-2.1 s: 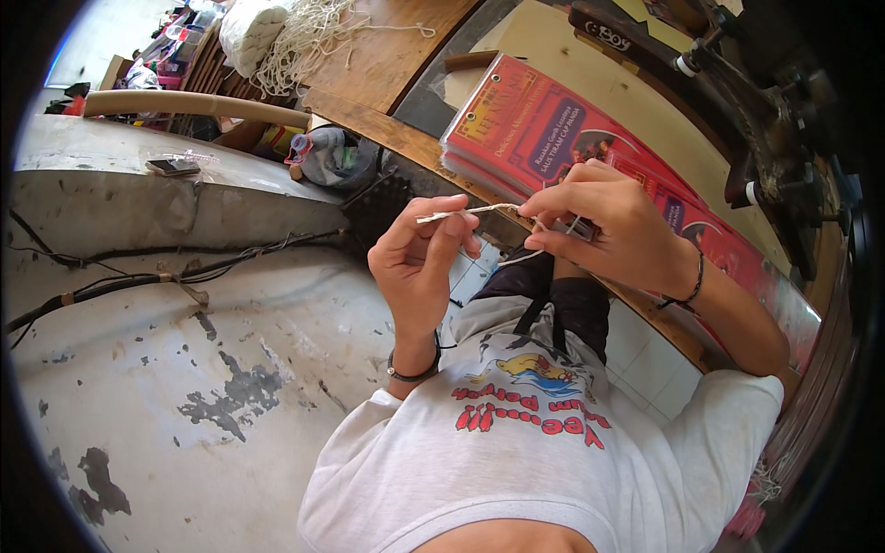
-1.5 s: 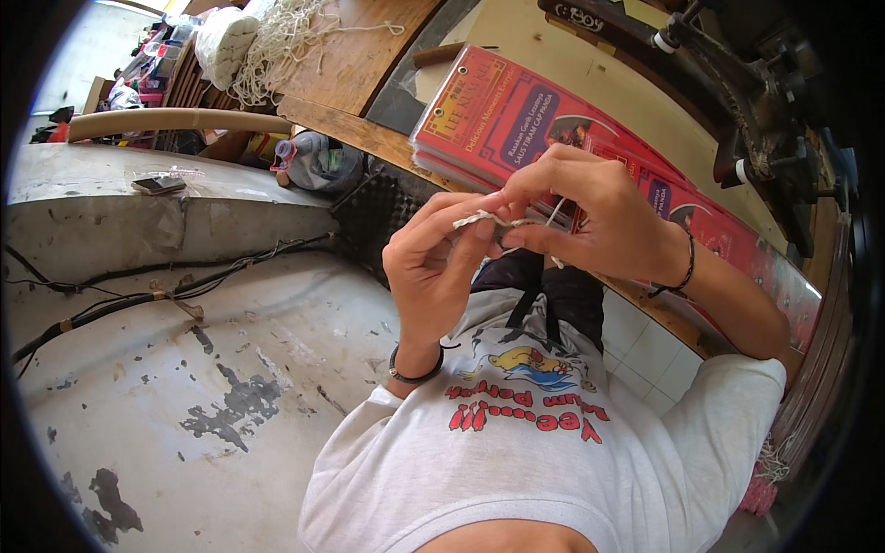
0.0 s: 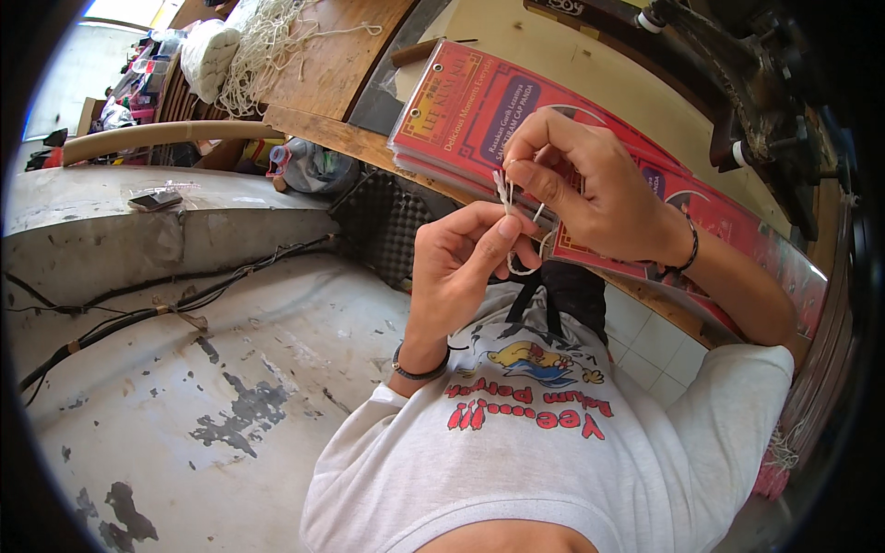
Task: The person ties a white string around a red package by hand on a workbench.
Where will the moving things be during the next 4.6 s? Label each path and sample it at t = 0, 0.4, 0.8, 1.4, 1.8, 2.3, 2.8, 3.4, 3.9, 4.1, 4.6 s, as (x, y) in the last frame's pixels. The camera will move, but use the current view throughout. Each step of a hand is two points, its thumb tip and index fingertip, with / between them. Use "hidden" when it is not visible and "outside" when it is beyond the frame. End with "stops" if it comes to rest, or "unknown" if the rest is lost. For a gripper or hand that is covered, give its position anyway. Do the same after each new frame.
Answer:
white string: (514, 249) (510, 252) (504, 250) (505, 221) (513, 228) (516, 245) (522, 241) (515, 223) (530, 219) stops
left hand: (510, 220)/(531, 224) (494, 216)/(513, 210) (493, 211)/(501, 189) (504, 241)/(511, 232) (511, 253)/(518, 244) (505, 213)/(511, 198) (517, 215)/(514, 212) (515, 216)/(514, 221) (531, 235)/(533, 236) (528, 245)/(533, 244) (520, 238)/(532, 231)
right hand: (513, 170)/(517, 166) (508, 190)/(508, 178) (506, 195)/(509, 179) (516, 163)/(520, 155) (517, 154)/(527, 151) (514, 160)/(512, 152) (512, 174)/(516, 166) (515, 169)/(515, 158) (518, 150)/(521, 154) (522, 134)/(533, 144) (539, 106)/(537, 123)

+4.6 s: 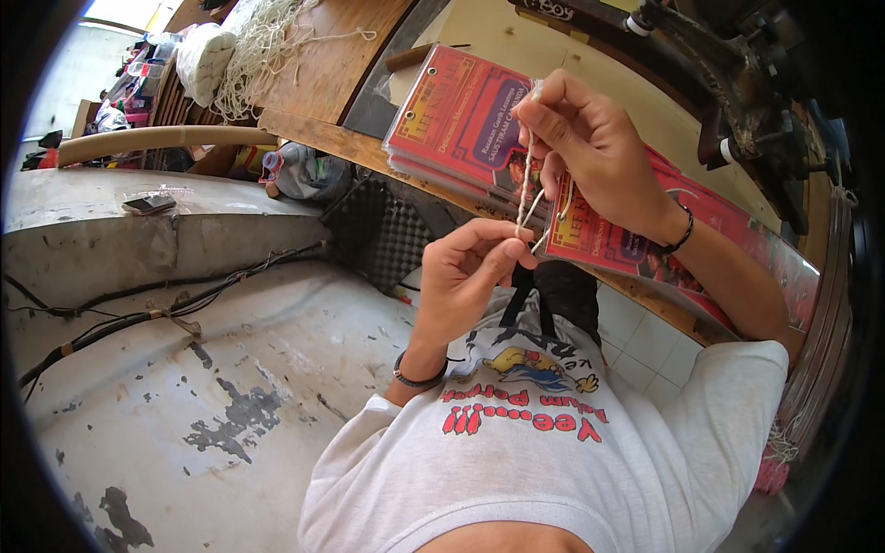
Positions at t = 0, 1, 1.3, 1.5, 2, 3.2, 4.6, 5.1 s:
white string: (521, 218) (479, 225) (459, 217) (462, 215) (497, 220) (485, 232) (511, 218) (504, 205)
left hand: (511, 239)/(522, 231) (477, 242)/(494, 236) (489, 239)/(498, 236) (489, 235)/(499, 230) (489, 242)/(497, 249) (449, 253)/(443, 246) (478, 178)/(472, 155) (448, 170)/(433, 145)
right hand: (527, 109)/(526, 126) (503, 159)/(489, 133) (496, 239)/(489, 215) (500, 229)/(494, 215) (502, 186)/(501, 188) (507, 148)/(497, 152) (504, 180)/(486, 149) (503, 170)/(478, 137)

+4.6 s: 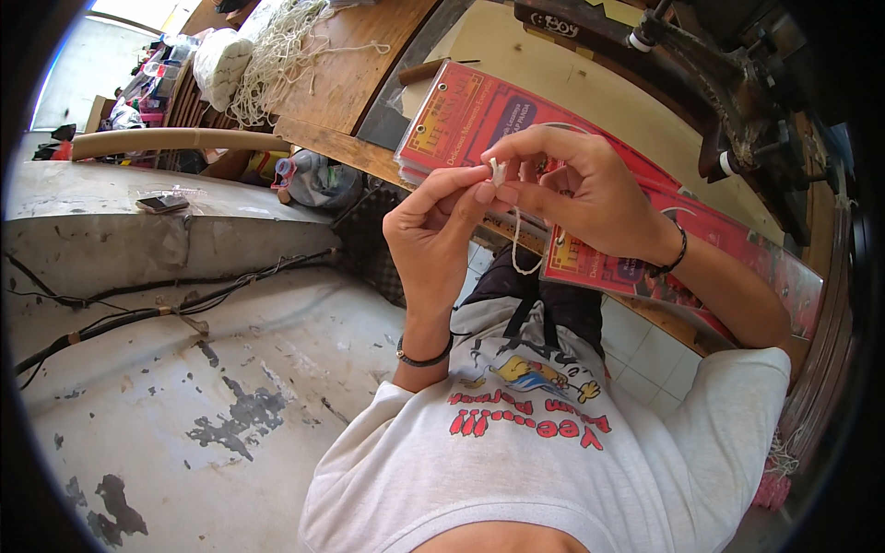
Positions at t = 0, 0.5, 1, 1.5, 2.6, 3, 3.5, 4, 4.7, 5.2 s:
white string: (516, 228) (510, 216) (514, 220) (511, 228) (512, 225) (510, 228) (505, 219) (504, 209) (512, 221) (515, 248)
left hand: (485, 190)/(480, 167) (457, 181)/(444, 157) (497, 195)/(471, 157) (493, 195)/(457, 163) (497, 201)/(476, 168) (505, 203)/(483, 172) (499, 200)/(489, 173) (474, 180)/(476, 164) (488, 185)/(502, 178) (494, 200)/(496, 196)
right hand: (510, 192)/(493, 162) (509, 182)/(486, 151) (517, 167)/(492, 140) (509, 198)/(491, 171) (506, 183)/(509, 186) (509, 173)/(507, 177) (517, 153)/(505, 157) (514, 162)/(502, 160) (507, 196)/(514, 183) (504, 230)/(499, 183)

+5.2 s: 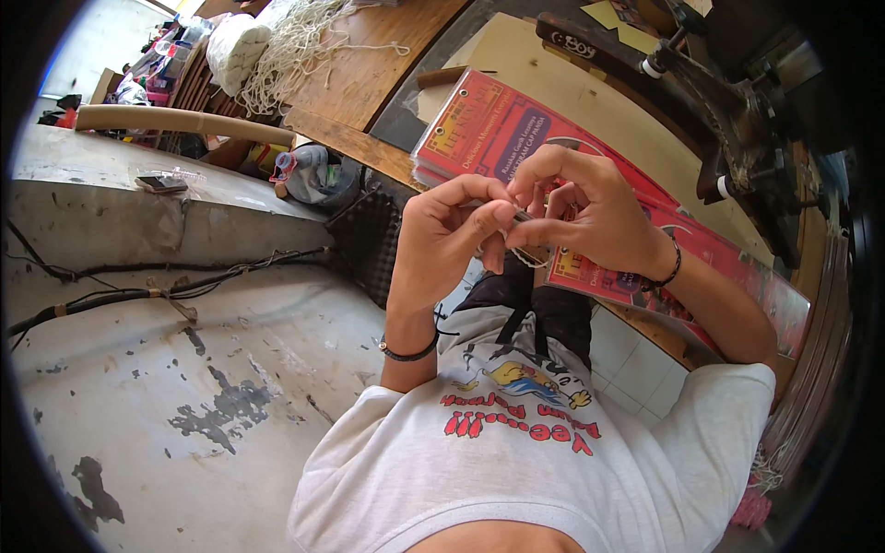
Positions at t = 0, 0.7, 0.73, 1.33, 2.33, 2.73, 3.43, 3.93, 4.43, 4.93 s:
white string: (523, 252) (505, 250) (504, 250) (519, 228) (507, 225) (517, 220) (505, 211) (509, 216) (512, 216) (509, 207)
left hand: (506, 205)/(507, 202) (509, 220)/(501, 180) (507, 219)/(501, 178) (507, 225)/(513, 209) (497, 202)/(485, 194) (493, 183)/(479, 183) (480, 174)/(471, 172) (478, 183)/(475, 172) (485, 177)/(480, 167) (472, 175)/(469, 162)
right hand: (514, 234)/(513, 189) (525, 196)/(518, 191) (526, 193)/(519, 188) (543, 157)/(533, 157) (516, 199)/(515, 194) (521, 184)/(521, 171) (513, 187)/(519, 174) (510, 196)/(519, 178) (513, 195)/(514, 179) (511, 205)/(503, 177)

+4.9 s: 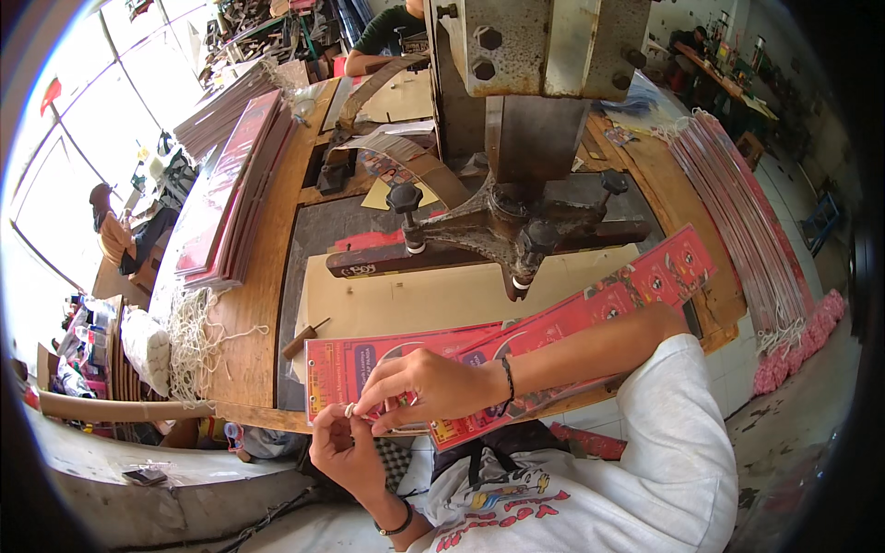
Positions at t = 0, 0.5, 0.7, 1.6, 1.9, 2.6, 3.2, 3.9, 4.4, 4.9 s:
left hand: (353, 410)/(344, 405) (353, 409)/(349, 404) (354, 413)/(349, 406) (362, 411)/(354, 402) (358, 409)/(350, 404) (368, 413)/(360, 408) (373, 409)/(359, 401) (368, 414)/(353, 411) (361, 410)/(349, 406) (362, 408)/(353, 405)
right hand: (379, 423)/(362, 411) (379, 419)/(359, 417) (379, 420)/(360, 418) (376, 411)/(356, 397) (375, 407)/(364, 398) (382, 409)/(377, 400) (381, 407)/(382, 398) (383, 419)/(378, 409) (378, 416)/(366, 402) (375, 411)/(366, 401)

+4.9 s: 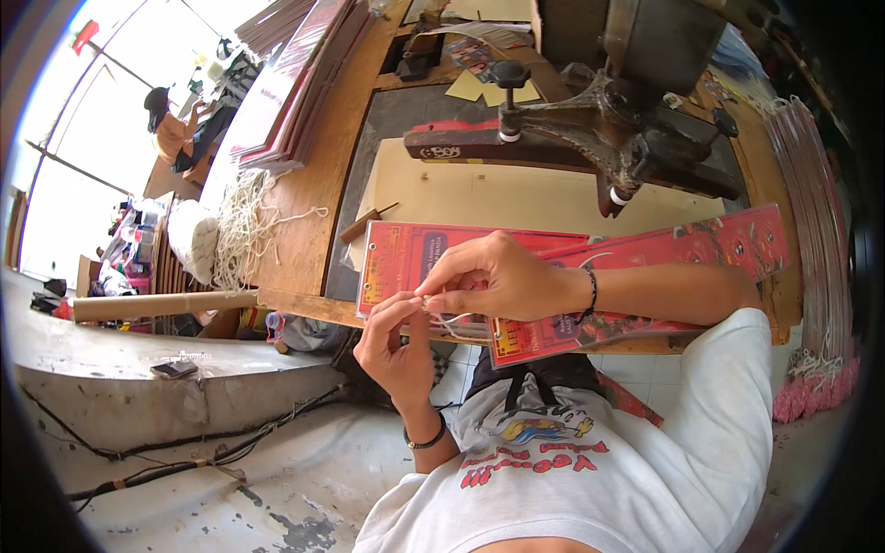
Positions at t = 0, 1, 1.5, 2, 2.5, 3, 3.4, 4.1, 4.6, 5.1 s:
white string: (445, 324) (448, 325) (442, 316) (437, 315) (443, 323) (438, 317) (443, 322) (437, 315) (428, 302) (436, 309)
left hand: (419, 305)/(411, 300) (433, 303)/(420, 286) (422, 301)/(407, 290) (420, 303)/(402, 285) (432, 310)/(415, 287) (432, 310)/(410, 286) (439, 311)/(415, 285) (433, 311)/(406, 292) (436, 304)/(415, 310) (430, 304)/(419, 300)
right hand: (436, 308)/(426, 296) (439, 285)/(441, 285) (439, 293)/(439, 289) (436, 293)/(429, 278) (436, 297)/(439, 296) (439, 285)/(422, 257) (439, 306)/(417, 267) (439, 292)/(426, 251) (438, 302)/(443, 291) (443, 302)/(446, 293)

